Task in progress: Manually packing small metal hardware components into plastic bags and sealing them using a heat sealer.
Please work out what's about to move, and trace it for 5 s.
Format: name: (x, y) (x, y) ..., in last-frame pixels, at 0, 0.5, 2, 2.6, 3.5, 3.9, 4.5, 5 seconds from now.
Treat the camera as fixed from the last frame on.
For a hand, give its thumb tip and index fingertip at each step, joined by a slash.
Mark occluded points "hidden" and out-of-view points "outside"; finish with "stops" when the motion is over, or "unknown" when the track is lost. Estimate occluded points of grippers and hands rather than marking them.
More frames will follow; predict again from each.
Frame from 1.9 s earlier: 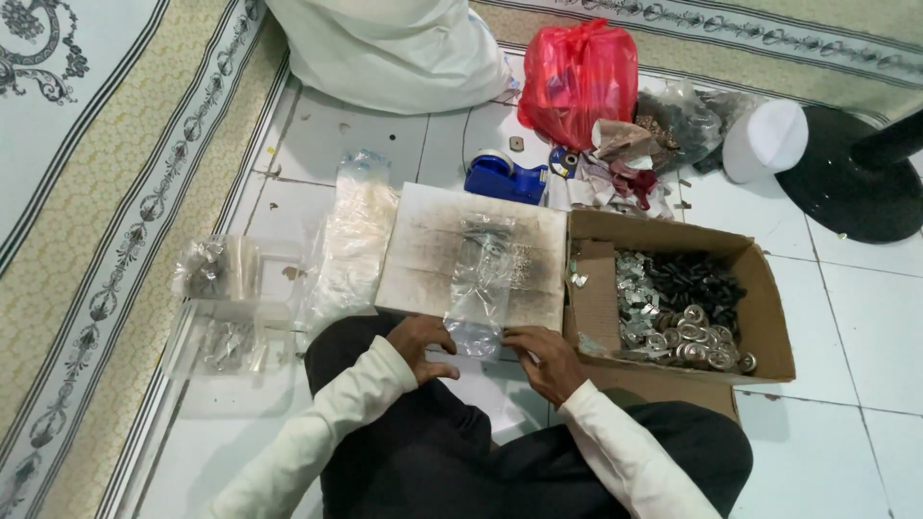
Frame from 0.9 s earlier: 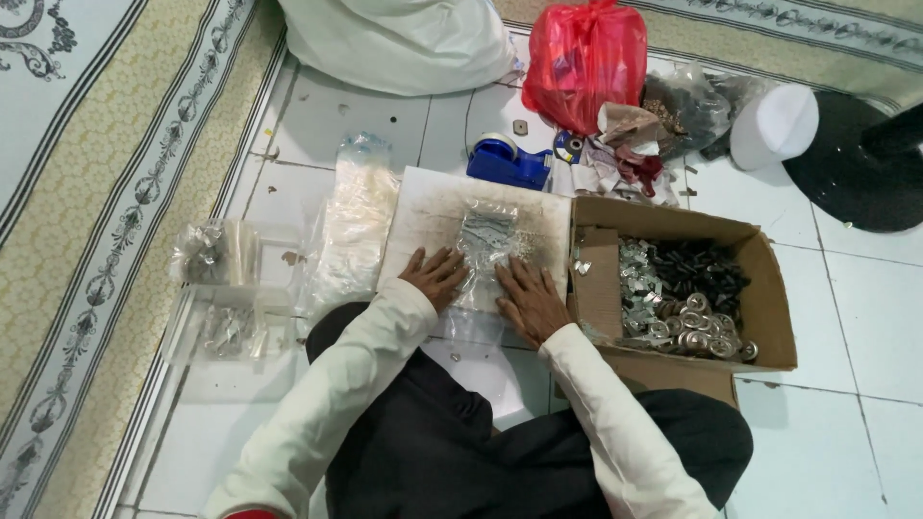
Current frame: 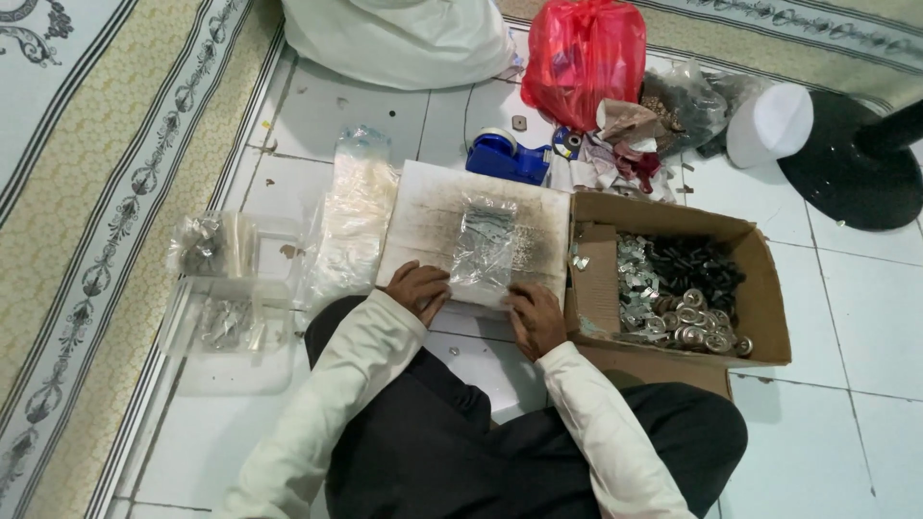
left hand: (449, 292)/(447, 289) (458, 284)/(444, 288) (462, 297)/(459, 291) (458, 281)/(459, 276) (464, 287)/(464, 288) (464, 284)/(465, 280) (460, 295)/(465, 275) (465, 279)/(462, 273)
right hand: (509, 307)/(505, 303) (506, 289)/(515, 300) (502, 297)/(501, 295) (506, 294)/(501, 288) (503, 300)/(499, 296) (498, 297)/(495, 287) (503, 286)/(503, 287) (507, 290)/(508, 280)

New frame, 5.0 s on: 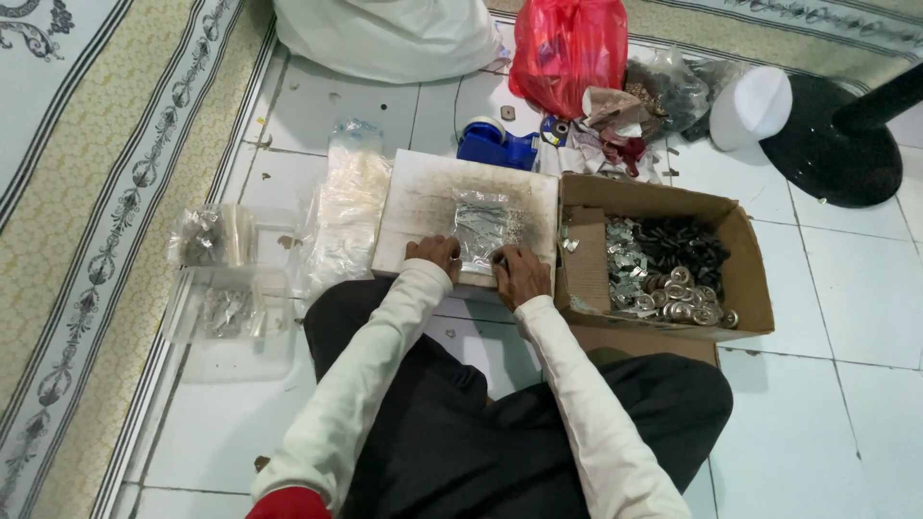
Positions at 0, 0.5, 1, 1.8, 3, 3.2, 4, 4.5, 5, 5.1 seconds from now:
left hand: (457, 261)/(454, 256) (464, 269)/(460, 263) (461, 267)/(456, 263) (455, 267)/(459, 254) (462, 254)/(463, 250) (457, 254)/(458, 248) (473, 264)/(478, 259) (466, 259)/(478, 251) (458, 260)/(475, 244) (461, 258)/(475, 244)
right hand: (497, 269)/(497, 259) (490, 275)/(491, 265) (496, 272)/(497, 268) (500, 264)/(500, 257) (502, 261)/(500, 251) (505, 257)/(501, 250) (508, 259)/(501, 256) (545, 174)/(546, 171) (533, 129)/(527, 127) (529, 132)/(525, 129)

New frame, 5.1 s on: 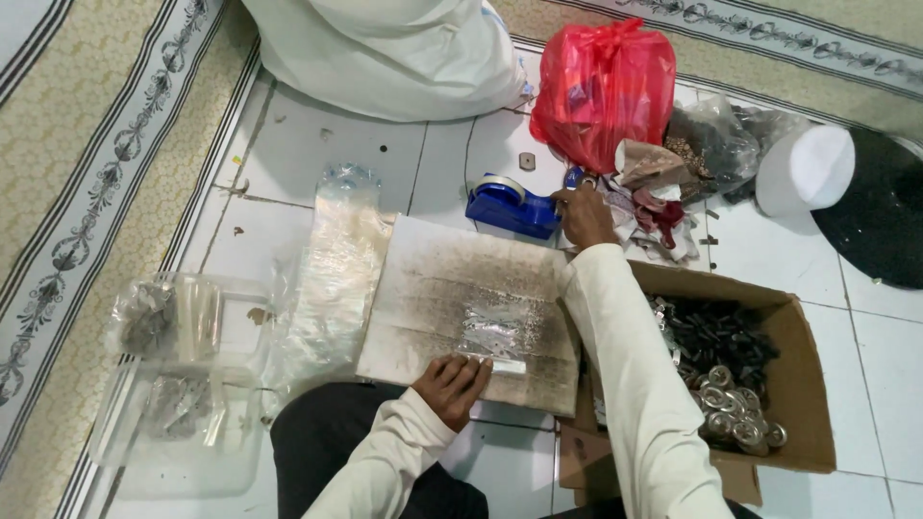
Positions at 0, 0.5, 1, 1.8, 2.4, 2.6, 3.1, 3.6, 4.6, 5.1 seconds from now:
strip of clear tape: hidden hidden (561, 205) (573, 204) (596, 206) (603, 187) (587, 198) (592, 189) (496, 336) (494, 333)
left hand: (471, 379)/(488, 362) (472, 383)/(489, 364) (468, 382)/(490, 362) (473, 383)/(490, 362) (473, 383)/(491, 364) (473, 384)/(490, 365) (471, 381)/(490, 364) (478, 378)/(491, 363) (477, 386)/(502, 371) (474, 384)/(500, 377)
right hand: (558, 202)/(553, 196) (549, 206)/(559, 203) (571, 195)/(567, 195) (574, 203)/(580, 197) (590, 219)/(600, 214) (597, 194)/(602, 192) (570, 208)/(585, 195) (582, 194)/(595, 178) (504, 358)/(491, 326) (500, 356)/(493, 326)

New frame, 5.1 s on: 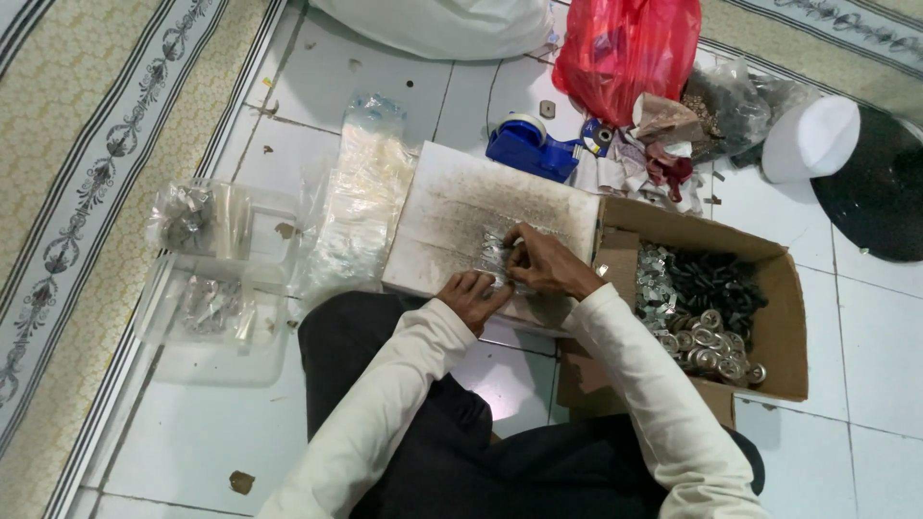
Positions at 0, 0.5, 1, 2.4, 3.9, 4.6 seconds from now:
clear plastic bag of metal parts: (496, 255) (496, 256) (497, 255) (513, 261) (312, 296) (209, 310)
left hand: (485, 297)/(510, 290) (490, 297)/(512, 288) (491, 294)/(510, 290) (478, 292)/(505, 264) (289, 287)/(296, 286) (181, 296)/(172, 292)
right hand: (511, 272)/(506, 245) (509, 272)/(508, 245) (509, 274)/(509, 246) (547, 304)/(554, 304) (316, 309)/(349, 284) (242, 307)/(248, 280)

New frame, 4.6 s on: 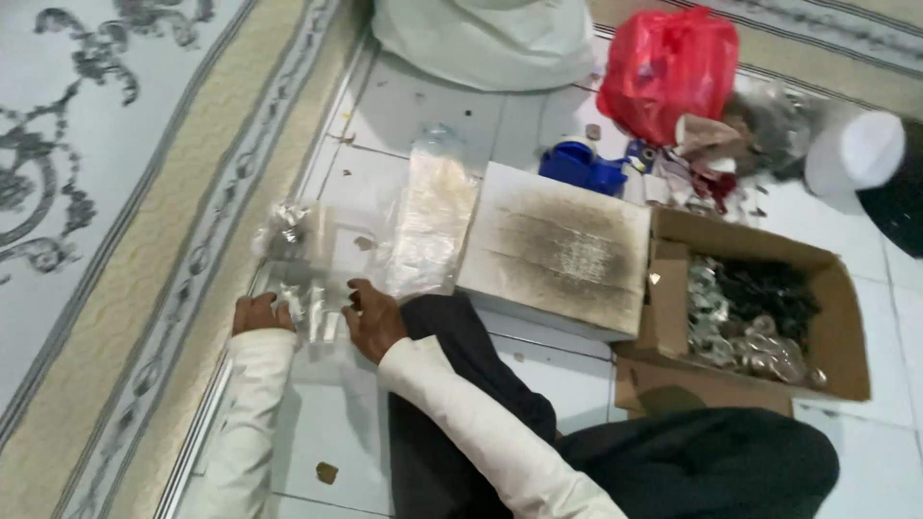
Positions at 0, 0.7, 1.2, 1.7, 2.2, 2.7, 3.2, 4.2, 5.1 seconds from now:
small curved metal plate: hidden hidden hidden hidden hidden hidden hidden (682, 282) (528, 238)
long tapered metal plate: hidden hidden hidden hidden hidden hidden hidden (752, 301) (570, 248)
left hand: (282, 301)/(273, 298) (635, 324)/(641, 320) (681, 341)/(676, 338) (688, 340)/(692, 328) (719, 317)/(706, 326) (701, 320)/(711, 313) (690, 318)/(693, 311) (679, 288)/(678, 272) (598, 260)/(602, 252)
right hand: (348, 307)/(352, 284) (762, 338)/(758, 324) (739, 337)/(730, 326) (728, 346)/(727, 334) (730, 333)/(728, 327) (747, 329)/(747, 312) (725, 333)/(721, 322) (730, 300)/(732, 295) (699, 291)/(695, 281)

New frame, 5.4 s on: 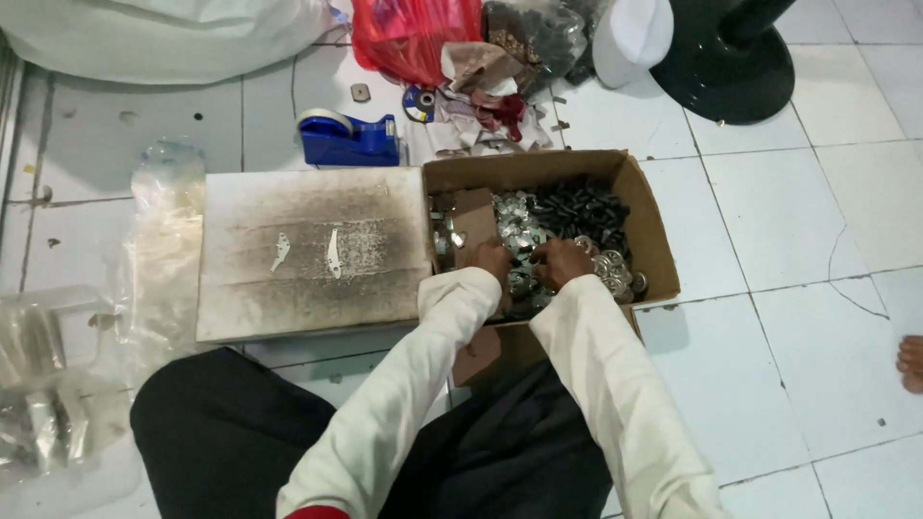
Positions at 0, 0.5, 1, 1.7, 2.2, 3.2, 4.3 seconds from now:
flat silver metal plate: hidden hidden hidden (513, 263) (429, 257) (322, 253) (322, 253)
left hand: (498, 264)/(499, 260) (523, 264)/(517, 267) (523, 276)/(513, 285) (512, 257)/(511, 261) (428, 252)/(428, 246) (506, 281)/(505, 276) (514, 268)/(516, 260)
right hand: (540, 265)/(532, 259) (540, 263)/(539, 261) (550, 259)/(552, 256) (546, 253)/(548, 249) (466, 254)/(473, 246) (550, 280)/(543, 274) (548, 283)/(543, 271)

